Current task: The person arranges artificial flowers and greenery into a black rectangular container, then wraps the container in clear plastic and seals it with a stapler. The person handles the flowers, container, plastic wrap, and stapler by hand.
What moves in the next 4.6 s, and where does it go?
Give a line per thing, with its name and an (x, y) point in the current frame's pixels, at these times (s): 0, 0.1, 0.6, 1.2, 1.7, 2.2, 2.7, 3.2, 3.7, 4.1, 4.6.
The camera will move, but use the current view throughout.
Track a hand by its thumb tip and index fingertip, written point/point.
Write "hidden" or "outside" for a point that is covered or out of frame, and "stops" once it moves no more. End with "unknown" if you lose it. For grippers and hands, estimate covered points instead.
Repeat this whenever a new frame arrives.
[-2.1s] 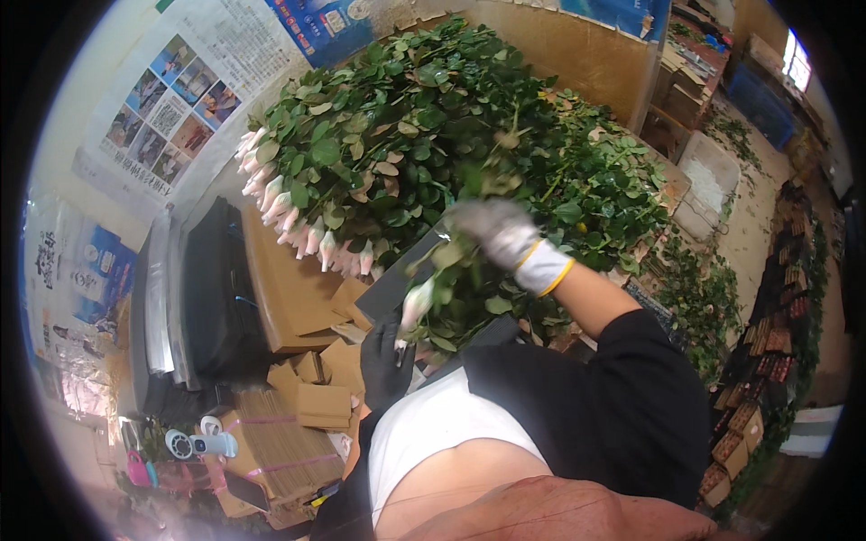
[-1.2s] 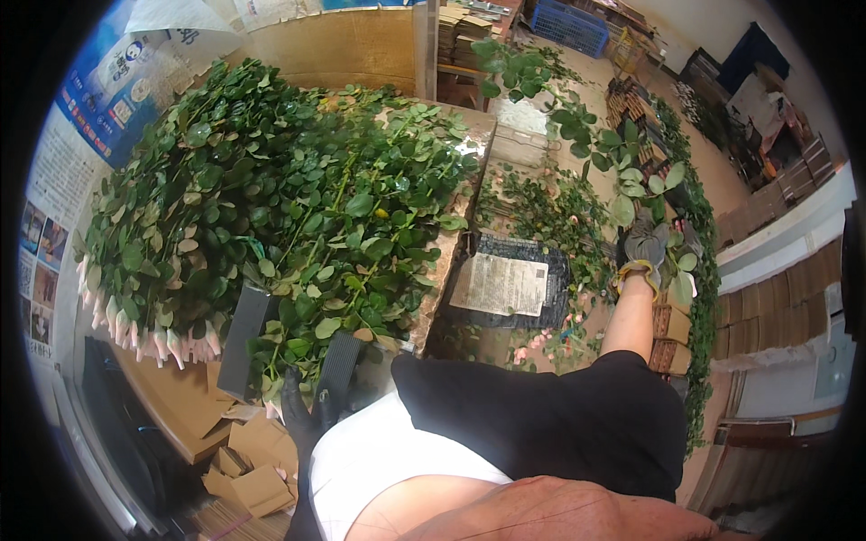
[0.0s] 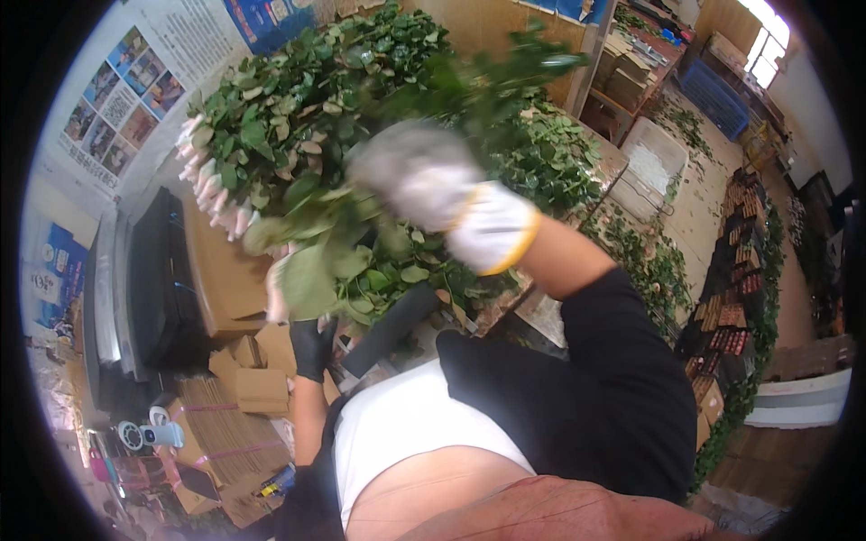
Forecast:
pink rose with leafy stem: (365, 189) (342, 178) (356, 290) (398, 299) (375, 280) (394, 262) (409, 299) (413, 300) (414, 302) (417, 297) (413, 303)
left hand: (334, 325)/(321, 302) (344, 329)/(330, 304) (337, 327)/(325, 311) (335, 314)/(331, 313) (319, 298)/(315, 281) (354, 304)/(347, 300) (318, 337)/(319, 334) (360, 356)/(359, 353) (369, 338)/(366, 319) (343, 348)/(335, 325) (328, 386)/(305, 356)
right hand: (374, 170)/(367, 172) (329, 190)/(331, 193) (340, 319)/(329, 310) (377, 289)/(349, 295) (340, 276)/(311, 269) (365, 272)/(355, 272) (382, 320)/(372, 318) (385, 318)/(381, 315) (387, 314)/(379, 312) (391, 313)/(380, 310) (378, 316)/(360, 308)

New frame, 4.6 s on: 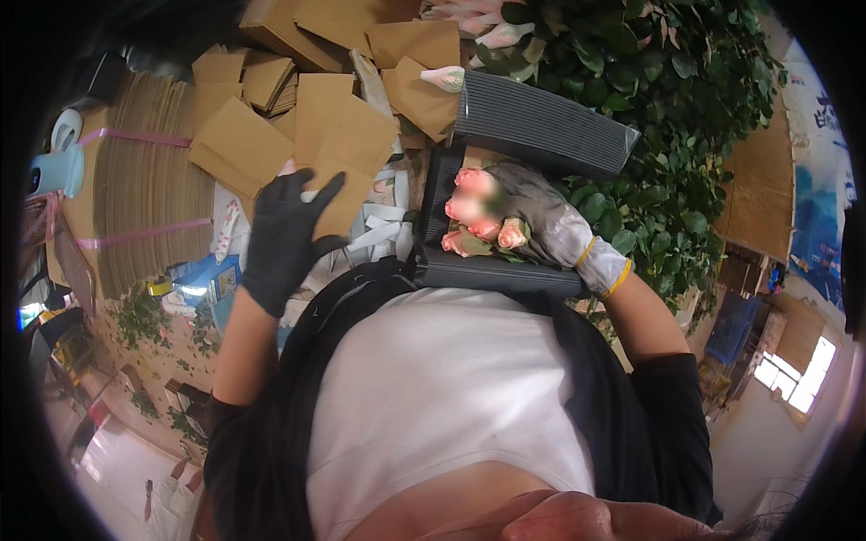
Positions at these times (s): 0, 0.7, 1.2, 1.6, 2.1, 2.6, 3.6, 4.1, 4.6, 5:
pink rose with leafy stem: (514, 234) (665, 197) (519, 77) (519, 77) (519, 77) (519, 77) (519, 77) (519, 77) (746, 105) (544, 208)
coral rose with leafy stem: (474, 183) (630, 137) (508, 196) (537, 215) (525, 208) (537, 237) (746, 380) hidden hidden hidden
left hand: (347, 243)/(352, 180) (458, 252)/(481, 227) (456, 245)/(480, 223) (454, 243)/(479, 217) (452, 244)/(475, 218) (446, 230)/(468, 214) (454, 227)/(471, 214) (443, 231)/(471, 209) (453, 236)/(482, 209) (454, 225)/(478, 207)
right hand: (492, 228)/(477, 192) (604, 153)/(614, 118) (501, 201)/(510, 182) (520, 217)/(536, 203) (513, 215)/(519, 197) (565, 252)/(549, 227) (738, 360)/(745, 349) (639, 234)/(667, 186) (705, 187)/(715, 156) (590, 237)/(586, 214)

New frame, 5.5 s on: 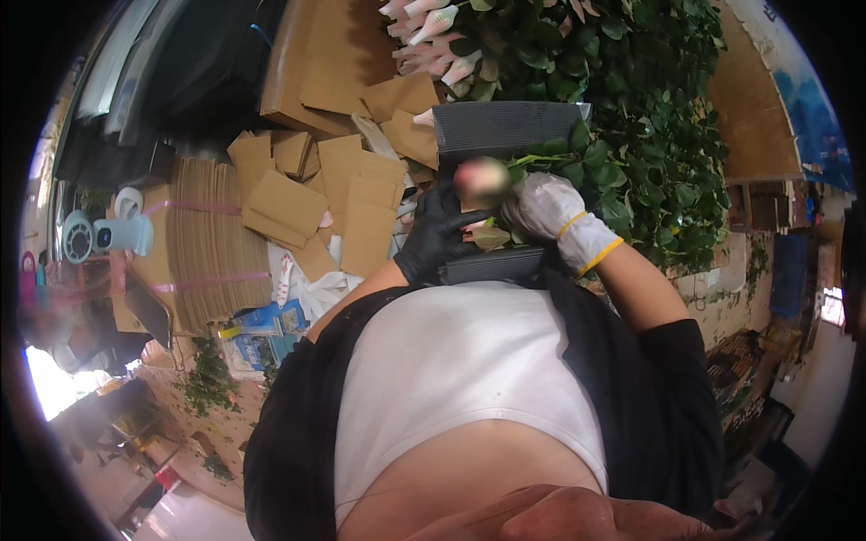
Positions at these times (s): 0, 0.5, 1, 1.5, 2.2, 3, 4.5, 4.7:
pink rose with leafy stem: (498, 179) (497, 189) (492, 192) (486, 192) (477, 193) stops
pale pink rose with long stem: hidden hidden hidden hidden hidden (538, 32) (534, 189) (529, 177)
left hand: (469, 235)/(486, 212) (470, 238)/(481, 213) (478, 227)/(483, 214) (469, 219)/(473, 198) (467, 205)/(470, 175) (466, 210)/(470, 183) (465, 183)/(467, 183) (470, 196)/(476, 182)
right hand: (510, 205)/(519, 195) (524, 198)/(534, 198) (510, 188)/(508, 172) (474, 193)/(481, 190) (612, 188)/(610, 178) (592, 27)/(580, 8) (557, 192)/(549, 186) (542, 179)/(535, 169)

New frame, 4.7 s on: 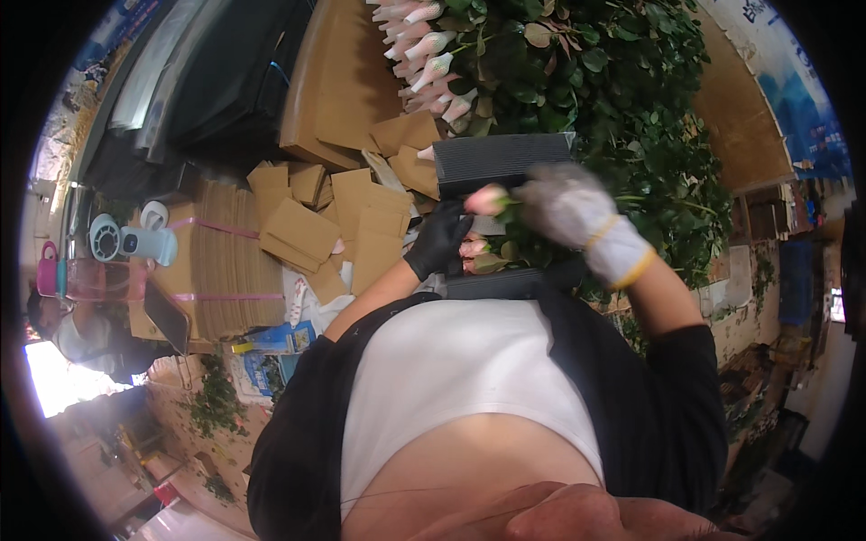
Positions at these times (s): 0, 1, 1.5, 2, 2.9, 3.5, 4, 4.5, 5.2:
black corrugated container with clear plastic wrap: (501, 214) (501, 214) (501, 214) (501, 214) (501, 214) (501, 214) (501, 214) (505, 233) (505, 223)
small brown cardboard piece: hidden (303, 230) (303, 230) (303, 230) (298, 235) (505, 236) (481, 214) hidden hidden
pale pink rose with long stem: (514, 200) (502, 204) (470, 196) (465, 196) (472, 208) (472, 208) hidden hidden hidden
left hand: (471, 225)/(477, 212) (391, 264)/(393, 223) (475, 247)/(481, 229) (472, 255)/(474, 232) (349, 260)/(340, 243) (416, 222)/(407, 197) (478, 271)/(491, 224) (482, 256)/(500, 213) (436, 244)/(466, 205)
right hand: (534, 205)/(528, 197) (551, 223)/(523, 206) (495, 222)/(483, 205) (484, 225)/(476, 215) (566, 250)/(559, 201) (516, 226)/(526, 235) (503, 237)/(509, 227) (504, 239)/(507, 236) (476, 238)/(477, 224)

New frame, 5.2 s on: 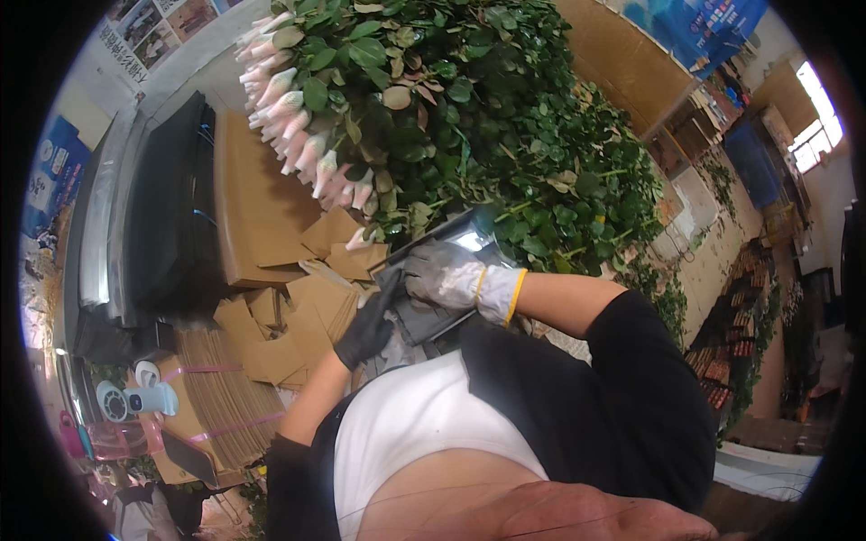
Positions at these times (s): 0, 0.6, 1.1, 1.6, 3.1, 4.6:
gray stapler: (379, 362) (379, 362) (379, 362) (379, 362) (379, 362) (393, 321)
bunch of white mesh bud sleeves: (389, 354) (389, 354) (389, 354) (389, 354) (372, 464) hidden
left hand: (390, 318)/(400, 274) (442, 303)/(442, 277) (380, 327)/(374, 312) (439, 341)/(413, 322) (390, 445)/(373, 446) (393, 347)/(385, 318)
right hand: (421, 297)/(417, 285) (541, 216)/(535, 186) (417, 295)/(406, 275) (413, 284)/(407, 273) (418, 281)/(410, 271) (420, 283)/(408, 272)

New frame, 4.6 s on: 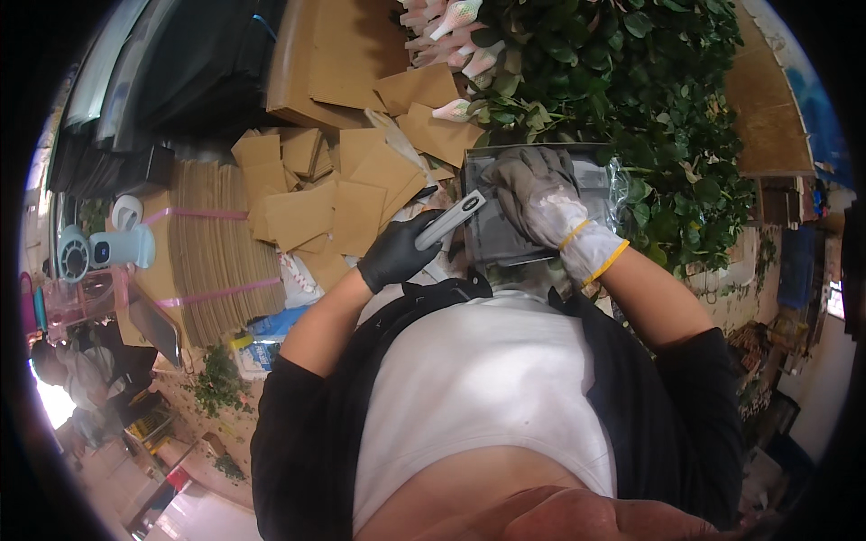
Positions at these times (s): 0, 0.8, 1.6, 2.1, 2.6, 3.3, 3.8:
gray stapler: (451, 220) (475, 262) (458, 264) (442, 180) (328, 152) (549, 157) (616, 203)
left hand: (439, 250)/(441, 213) (447, 288)/(450, 249) (424, 273)/(430, 247) (421, 179)/(427, 165) (366, 192)/(353, 169) (560, 227)/(566, 176) (553, 235)/(574, 186)
right hand: (508, 194)/(499, 176) (517, 177)/(506, 164) (512, 184)/(502, 173) (512, 198)/(501, 182) (505, 192)/(491, 176) (598, 189)/(582, 154) (651, 227)/(632, 199)

